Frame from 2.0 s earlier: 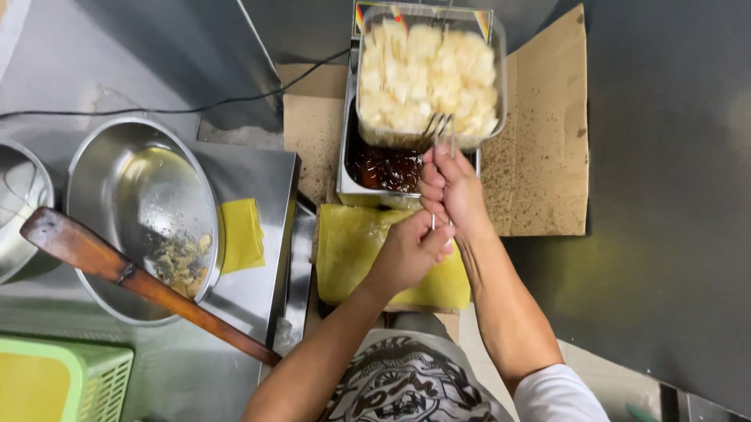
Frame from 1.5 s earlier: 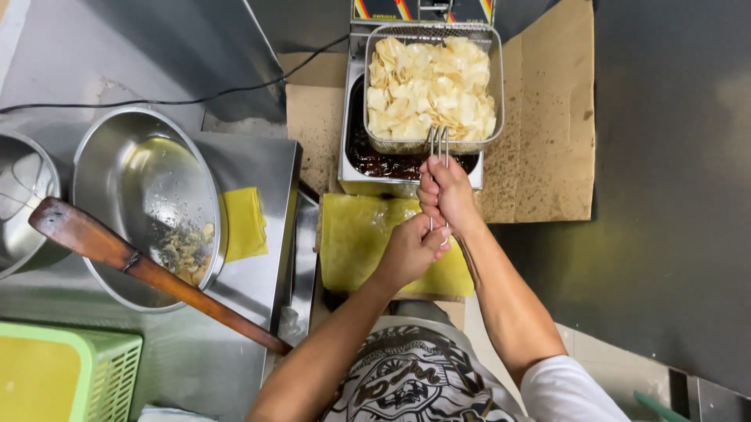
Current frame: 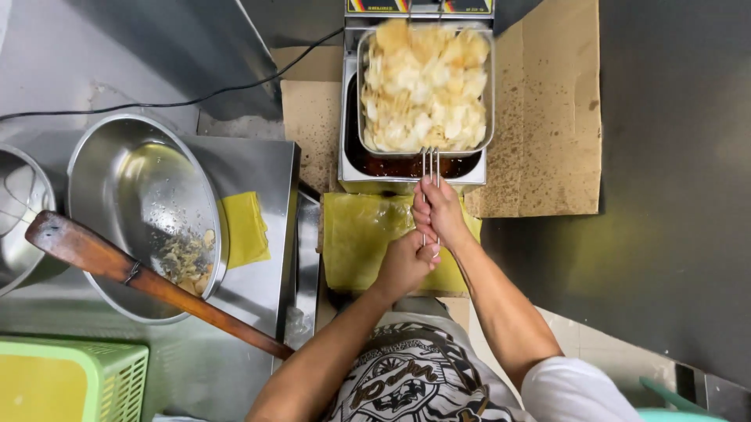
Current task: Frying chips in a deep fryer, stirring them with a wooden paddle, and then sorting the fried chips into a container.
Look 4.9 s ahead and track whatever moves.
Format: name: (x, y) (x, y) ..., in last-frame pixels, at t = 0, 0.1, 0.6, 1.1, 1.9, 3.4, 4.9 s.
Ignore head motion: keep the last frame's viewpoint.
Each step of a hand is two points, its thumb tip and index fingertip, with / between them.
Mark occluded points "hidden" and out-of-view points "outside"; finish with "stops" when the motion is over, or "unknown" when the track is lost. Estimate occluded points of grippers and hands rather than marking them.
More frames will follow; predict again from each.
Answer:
wire fryer basket of chips: (425, 91) (422, 102) (423, 102) (424, 106) (424, 116) (419, 117) (421, 108)

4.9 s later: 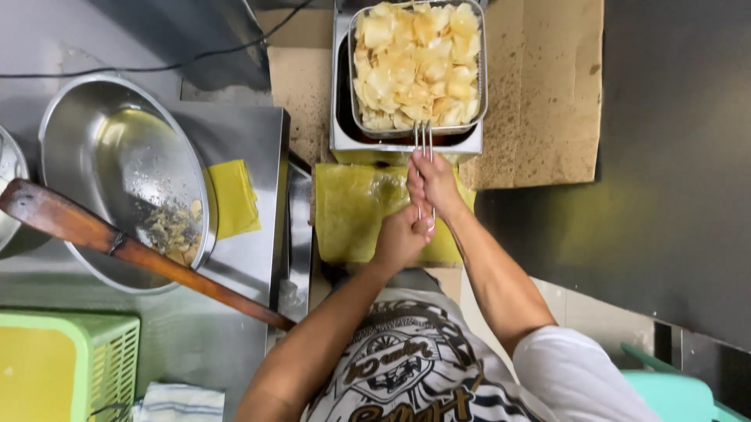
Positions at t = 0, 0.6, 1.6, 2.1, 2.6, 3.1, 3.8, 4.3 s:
wire fryer basket of chips: (418, 66) (415, 73) (420, 49) (444, 28) (399, 92) (138, 110) outside outside
mesh skimmer with long wooden paddle handle: (116, 244) (116, 244) (116, 244) (116, 244) (102, 258) outside outside outside
left hand: (430, 223)/(427, 224) (432, 219)/(430, 223) (409, 239)/(407, 232) (229, 324)/(210, 328) (263, 305)/(259, 310) (177, 409)/(169, 387) outside outside
right hand: (420, 150)/(414, 165) (420, 148)/(413, 161) (441, 140)/(431, 156) (475, 128)/(463, 145) (428, 153)/(426, 169) (239, 212)/(249, 225) outside outside

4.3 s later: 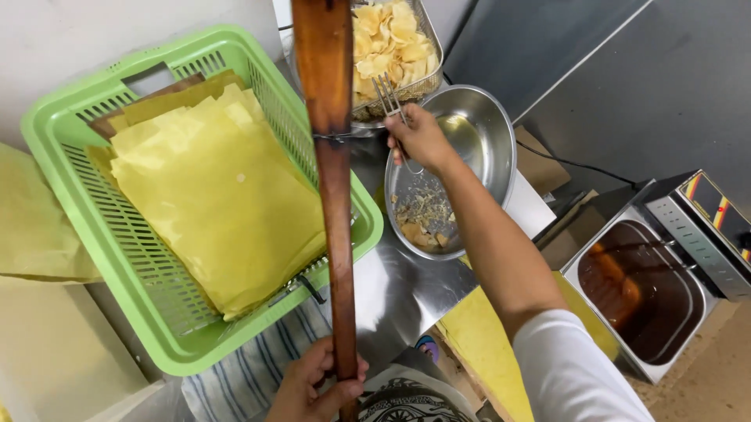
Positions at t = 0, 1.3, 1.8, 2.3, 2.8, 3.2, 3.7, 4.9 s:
wire fryer basket of chips: (385, 56) (456, 122) stops
mesh skimmer with long wooden paddle handle: (332, 137) outside outside outside (750, 409) (703, 370) outside outside
left hand: (364, 379)/(359, 353) (355, 301)/(344, 304) (309, 292)/(308, 311) stops
right hand: (386, 120)/(396, 126) outside outside outside outside (718, 420)/outside outside outside

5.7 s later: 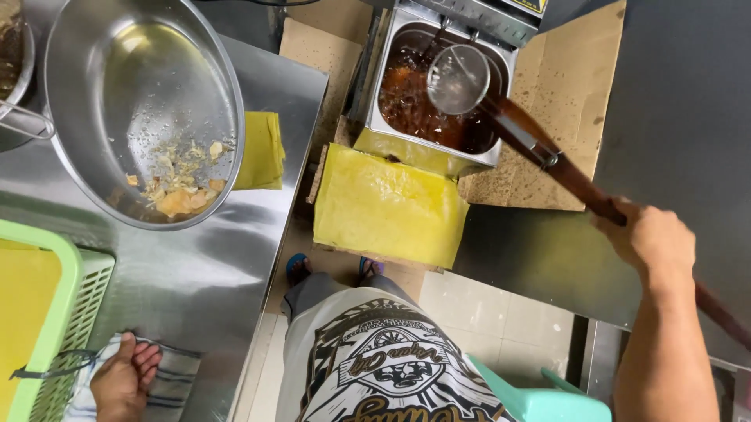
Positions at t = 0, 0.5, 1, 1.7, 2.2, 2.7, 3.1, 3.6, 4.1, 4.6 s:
mesh skimmer with long wooden paddle handle: (553, 161) (529, 168) (483, 165) (475, 207) (536, 226) (532, 224) (526, 221) (501, 207) (571, 189) (562, 161)
left hand: (129, 329)/(146, 343) (132, 331)/(148, 343) (135, 333)/(149, 342) (280, 288)/(277, 288) outside outside outside (677, 354)/(717, 338) (315, 329)/(302, 321) (303, 347)/(300, 348)
right hand: (591, 220)/(607, 205) (583, 212)/(585, 199) (525, 215)/(527, 206) (473, 281)/(478, 280) (547, 292)/(539, 283) (564, 286)/(560, 275) (567, 283)/(565, 271) (522, 274)/(521, 261) (583, 270)/(587, 265) (595, 231)/(598, 206)

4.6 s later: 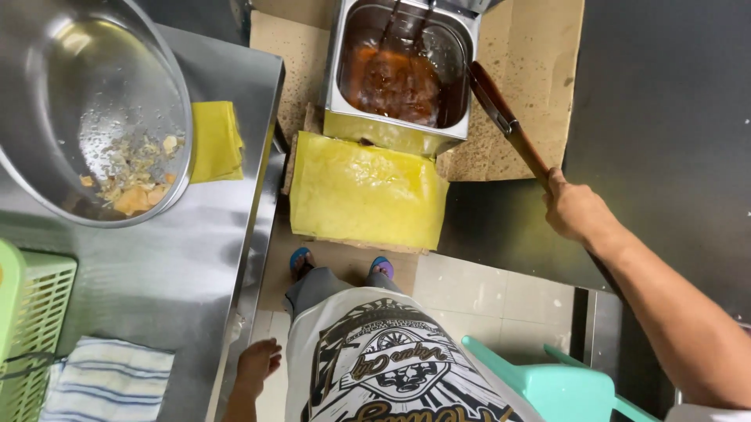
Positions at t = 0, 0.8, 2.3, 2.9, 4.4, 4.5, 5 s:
mesh skimmer with long wooden paddle handle: (512, 128) (453, 133) (477, 131) (433, 141) (299, 197) (272, 210) (260, 208)
left hand: (278, 340)/(276, 341) (271, 356)/(271, 359) (274, 353)/(276, 355) (267, 341)/(269, 340) (106, 372)/(130, 379) stops
right hand: (548, 196)/(553, 171) (506, 172)/(499, 177) (545, 162)/(528, 161) (478, 197)/(476, 196) (364, 277)/(362, 254) (344, 279)/(337, 256) (318, 285)/(314, 261)

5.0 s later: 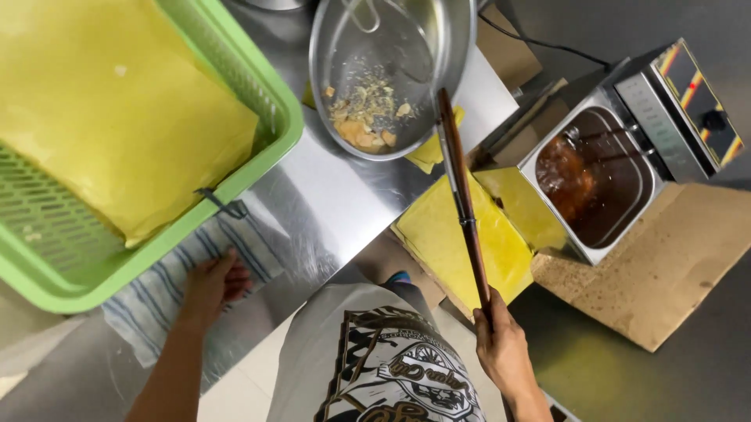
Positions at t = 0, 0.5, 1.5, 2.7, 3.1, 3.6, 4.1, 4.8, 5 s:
mesh skimmer with long wooden paddle handle: (467, 222) (553, 241) (708, 253) (631, 261) (630, 281) (683, 287) (639, 261) (655, 294) (696, 298)
left hand: (236, 250)/(243, 268) (219, 250)/(227, 268) (214, 244)/(219, 265) (216, 244)/(222, 265) (212, 239)/(217, 262) (213, 237)/(216, 262) (218, 239)/(223, 261) (212, 236)/(218, 258) (213, 236)/(215, 260)
right hand: (477, 315)/(481, 293) (549, 342)/(534, 327) outside (665, 317)/(658, 317) (651, 350)/(640, 340) (705, 350)/(713, 344) (661, 318)/(658, 322) (669, 365)/(667, 352) (704, 363)/(715, 357)

